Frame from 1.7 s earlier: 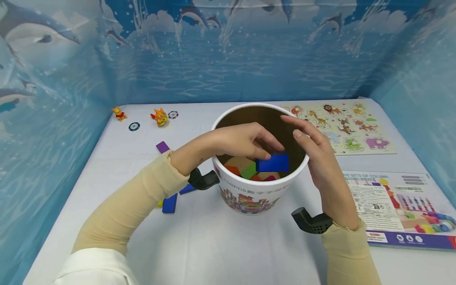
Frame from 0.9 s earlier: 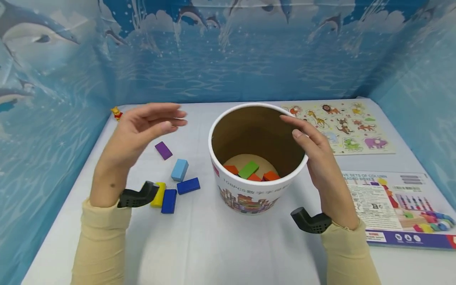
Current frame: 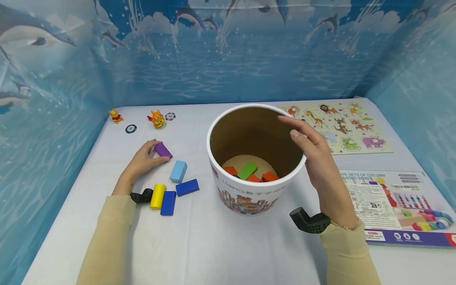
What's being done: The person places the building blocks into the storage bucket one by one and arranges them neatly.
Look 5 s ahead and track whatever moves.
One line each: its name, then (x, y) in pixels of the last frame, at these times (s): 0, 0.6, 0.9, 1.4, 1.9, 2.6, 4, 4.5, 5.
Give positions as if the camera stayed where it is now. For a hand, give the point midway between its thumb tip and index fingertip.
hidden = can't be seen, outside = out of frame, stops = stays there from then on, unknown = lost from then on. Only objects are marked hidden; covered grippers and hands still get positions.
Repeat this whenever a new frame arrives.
purple rectangular block: (162, 151) (144, 134) (171, 104) (261, 138) (262, 164) stops
light blue rectangular block: (178, 171) (178, 171) (178, 171) (178, 171) (178, 171) (178, 171) (169, 133) (256, 127) (239, 140)
left hand: (172, 149) (149, 126) (176, 94) (269, 132) (270, 124) (174, 157) (174, 128) (256, 124) (254, 119)

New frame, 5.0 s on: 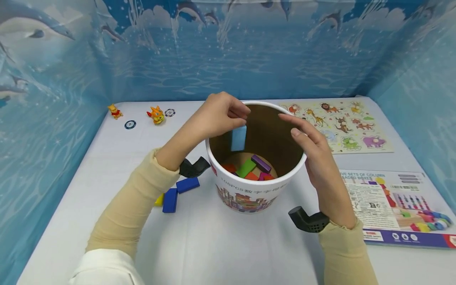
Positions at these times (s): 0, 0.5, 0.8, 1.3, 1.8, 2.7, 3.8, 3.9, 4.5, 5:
light blue rectangular block: (239, 138) (233, 161) stops
yellow cylinder block: (159, 199) (159, 199) (159, 199) (158, 192) (147, 167) (170, 113) (259, 155) (250, 170) stops
left hand: (255, 117) (216, 104) (162, 135) (168, 190) (157, 166) (183, 110) (270, 147) (270, 138) (181, 140) (196, 182)

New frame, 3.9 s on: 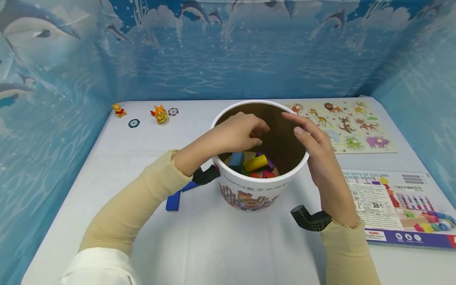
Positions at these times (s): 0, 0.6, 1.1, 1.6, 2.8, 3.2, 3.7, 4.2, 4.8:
dark blue rectangular block: (190, 186) (190, 186) (191, 182) (185, 180) (260, 146) (245, 156) stops
dark blue rectangular block: (173, 201) (173, 201) (173, 201) (173, 201) (173, 201) (173, 201) (173, 201) (173, 193) (171, 163)
left hand: (273, 137) (185, 139) (199, 181) (193, 177) (271, 124) (226, 104) (173, 184) (184, 195) (176, 158)

